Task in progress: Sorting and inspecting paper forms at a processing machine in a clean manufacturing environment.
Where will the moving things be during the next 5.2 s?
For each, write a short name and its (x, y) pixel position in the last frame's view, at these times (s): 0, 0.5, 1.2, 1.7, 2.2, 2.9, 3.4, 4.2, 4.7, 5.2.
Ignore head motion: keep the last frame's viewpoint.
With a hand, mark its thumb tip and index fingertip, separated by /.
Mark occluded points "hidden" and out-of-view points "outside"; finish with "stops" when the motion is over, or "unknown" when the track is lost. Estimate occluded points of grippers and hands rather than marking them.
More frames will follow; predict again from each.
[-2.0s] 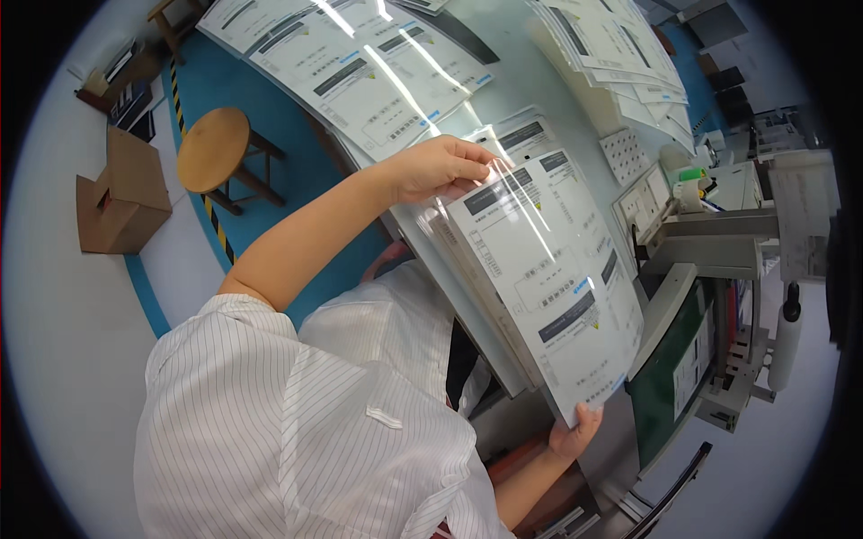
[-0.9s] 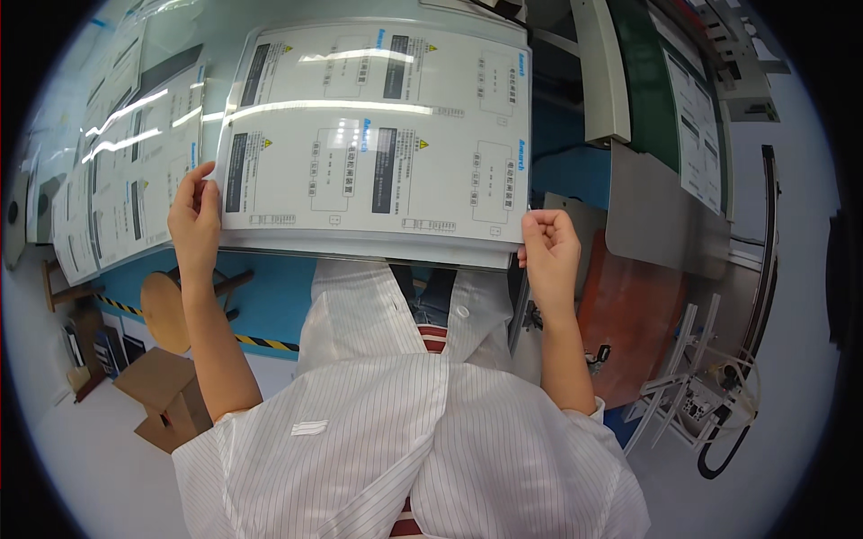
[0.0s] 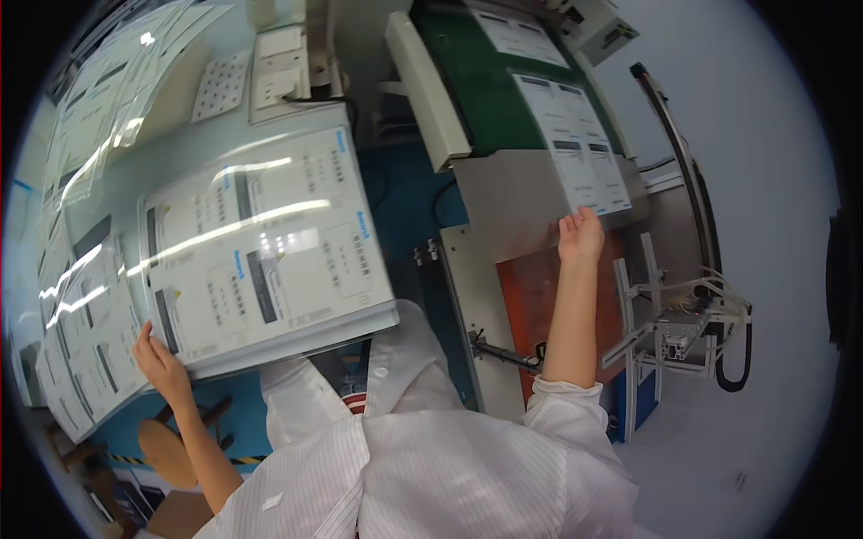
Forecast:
glossy printed label sheet: (573, 139) (582, 153) outside (222, 281) (235, 270) (248, 264) (262, 244) (262, 241) (262, 241) hidden
glossy printed label sheet: (518, 34) (518, 34) (518, 34) (518, 34) (518, 34) (518, 34) (518, 34) (582, 142) (657, 77) (266, 243)
left hand: (152, 340)/(148, 322) (154, 337)/(150, 321) (172, 283)/(248, 289) (170, 315)/(170, 295) (161, 315)/(158, 301) (161, 315)/(156, 302) (154, 320)/(152, 306) (154, 316)/(151, 303) (166, 315)/(142, 299) (136, 304)/(156, 277)
right hand: (583, 205)/(580, 209) (595, 221)/(593, 222) (692, 167)/(672, 55) (427, 294)/(419, 280) (411, 287)/(404, 299) (409, 285)/(404, 299) (475, 241)/(465, 246) (604, 200)/(600, 200) (730, 178)/(725, 148) (452, 235)/(430, 199)

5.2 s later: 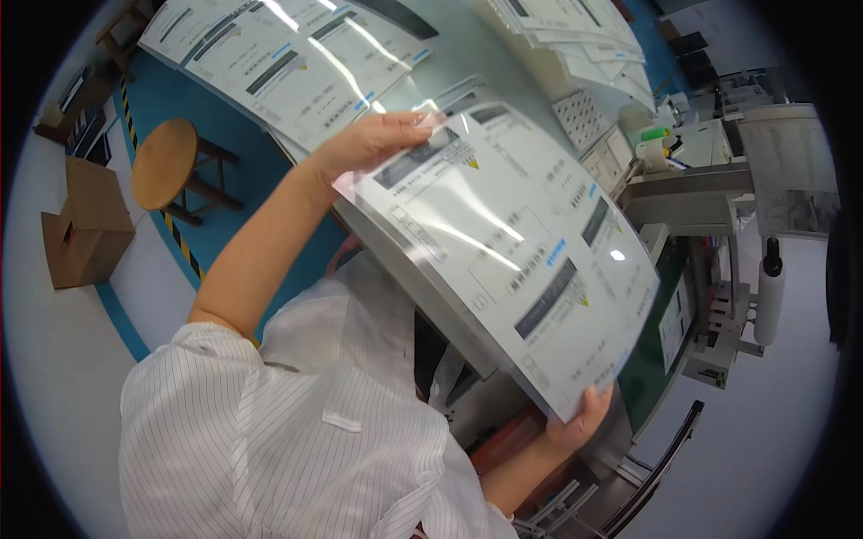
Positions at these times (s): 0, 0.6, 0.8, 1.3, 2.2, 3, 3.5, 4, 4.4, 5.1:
glossy printed label sheet: (519, 249) (483, 237) (482, 239) (483, 238) (478, 220) (478, 220) (478, 220) (478, 220) hidden hidden
glossy printed label sheet: (676, 321) (676, 321) (676, 321) (676, 321) (676, 321) (646, 358) (655, 393) (629, 297) (476, 225) (473, 226)
left hand: (423, 121)/(452, 138) (401, 128)/(408, 120) (400, 128)/(405, 117) (392, 126)/(401, 111) (409, 280)/(432, 205) (405, 280)/(426, 209) (418, 276)/(441, 211) (506, 157)/(531, 196) (401, 130)/(409, 116) (402, 128)/(404, 106)
right hand: (592, 390)/(601, 362) (545, 352)/(535, 343) (541, 351)/(537, 338) (527, 348)/(544, 340) (609, 433)/(597, 429) (615, 404)/(613, 402) (658, 442)/(659, 435) (660, 493)/(690, 439) (531, 352)/(531, 356) (520, 350)/(531, 350)

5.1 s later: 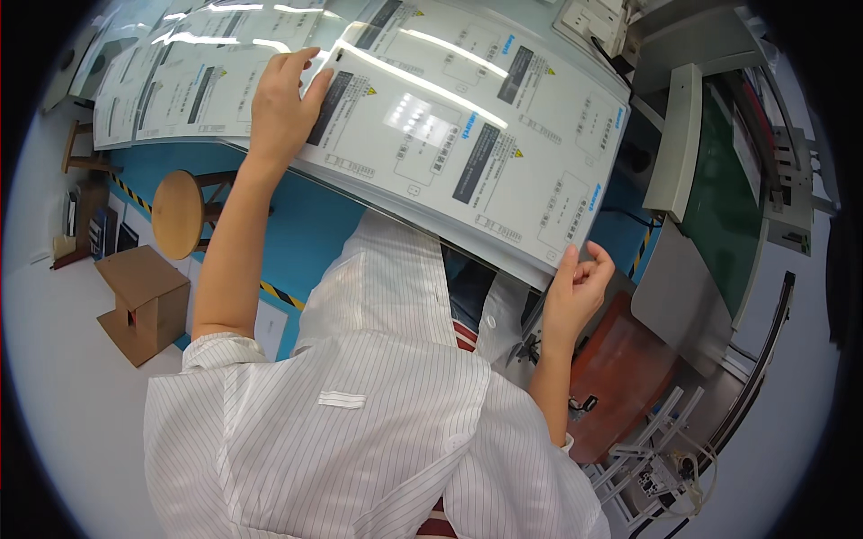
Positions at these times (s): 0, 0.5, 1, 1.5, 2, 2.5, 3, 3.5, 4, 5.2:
glossy printed label sheet: (461, 128) (475, 116) (481, 119) (469, 120) (475, 114) stops
glossy printed label sheet: (746, 155) (746, 155) (746, 155) (746, 155) (746, 155) (746, 155) (746, 155) (746, 155) (746, 155) (758, 275)
left hand: (326, 72)/(318, 53) (361, 146)/(360, 111) (334, 91)/(335, 65) (321, 72)/(327, 56) (252, 90)/(285, 80) (325, 80)/(326, 76) (319, 90)/(313, 66) (316, 85)/(310, 64) (314, 80)/(306, 62) (325, 83)/(319, 64)
right hand: (572, 249)/(586, 246) (569, 242)/(594, 229) (561, 240)/(593, 225) (558, 239)/(593, 225) (566, 237)/(595, 221) (575, 236)/(605, 223) (667, 265)/(665, 252) (702, 278)/(694, 268) (719, 283)/(704, 269) (716, 286)/(716, 289)

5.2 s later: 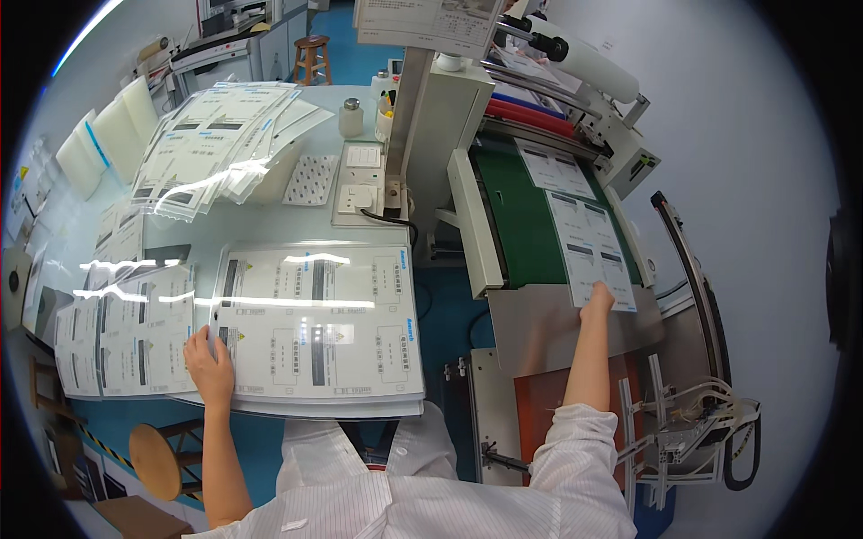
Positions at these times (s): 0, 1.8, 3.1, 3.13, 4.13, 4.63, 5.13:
glossy printed label sheet: (589, 247) (311, 331) (310, 325) (311, 324) (318, 320) stops
glossy printed label sheet: (553, 167) (553, 167) (553, 167) (553, 167) (588, 247) (586, 249) (589, 269)
left hand: (215, 342)/(206, 329) (217, 339)/(226, 338) (218, 350)/(208, 334) (218, 351)/(208, 334) (212, 343)/(205, 335) stops
right hand: (595, 281)/(600, 280) (420, 395)/(392, 383) (399, 397)/(395, 360) (399, 396)/(396, 359) (580, 298)/(596, 287) (567, 295)/(585, 281) (549, 332)/(569, 316)

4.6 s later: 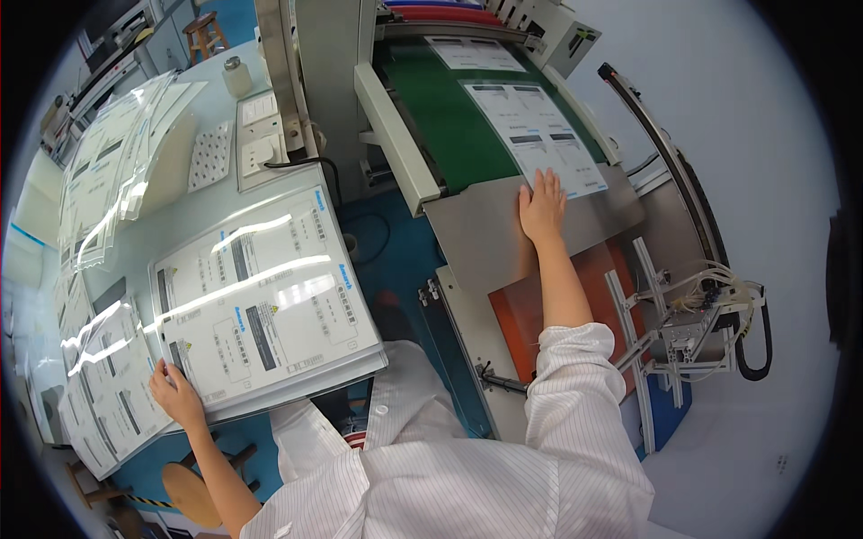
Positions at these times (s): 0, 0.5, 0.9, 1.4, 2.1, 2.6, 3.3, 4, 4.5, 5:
glossy printed label sheet: (535, 135) (542, 155) (550, 158) (529, 218) (238, 325) (239, 322) (246, 318) (256, 298) stops
glossy printed label sheet: (475, 54) (475, 54) (475, 54) (475, 54) (475, 54) (475, 54) (475, 54) (475, 54) (535, 131) (533, 133)
left hand: (168, 366)/(160, 361) (170, 365)/(163, 359) (172, 365)/(165, 360) (173, 366)/(165, 359) (148, 357)/(179, 336) (182, 373)/(179, 365) (160, 383)/(159, 371) (172, 380)/(165, 367) stops
right hand: (524, 188)/(542, 170) (513, 233)/(533, 212) (519, 195)/(541, 172) (505, 311)/(525, 270) (383, 356)/(351, 354) (366, 347)/(337, 333) (364, 355)/(378, 299) (498, 230)/(523, 204) (524, 189)/(549, 174) (532, 189)/(550, 174)

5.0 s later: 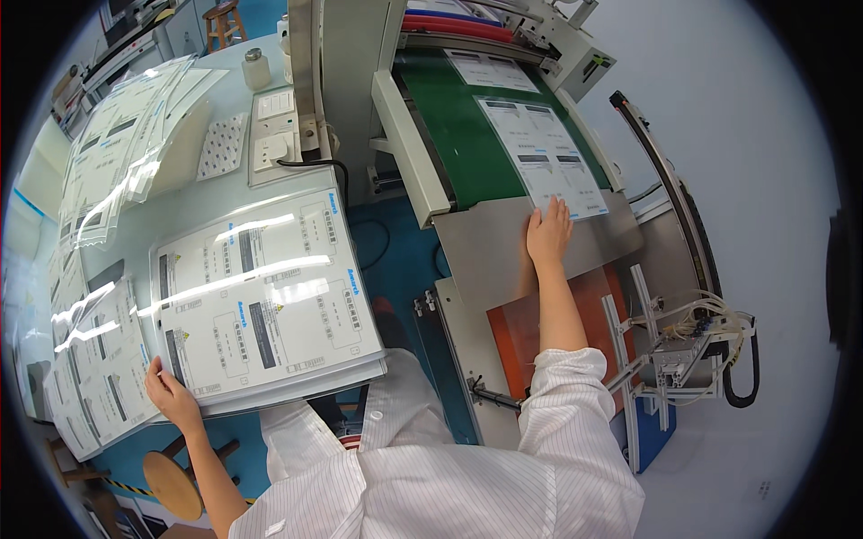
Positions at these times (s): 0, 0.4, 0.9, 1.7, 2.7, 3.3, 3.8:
glossy printed label sheet: (543, 155) (544, 155) (544, 157) (529, 229) (237, 311) (240, 300) (251, 306)
left hand: (162, 371)/(156, 359) (162, 372)/(157, 359) (162, 372)/(157, 358) (163, 373)/(157, 360) (175, 358)/(178, 344) (169, 367)/(163, 353) (168, 367)/(161, 352)
right hand: (537, 210)/(556, 196) (539, 211)/(553, 197) (528, 206)/(551, 192) (489, 301)/(527, 265) (366, 360)/(332, 359) (344, 367)/(324, 340) (344, 368)/(325, 337)

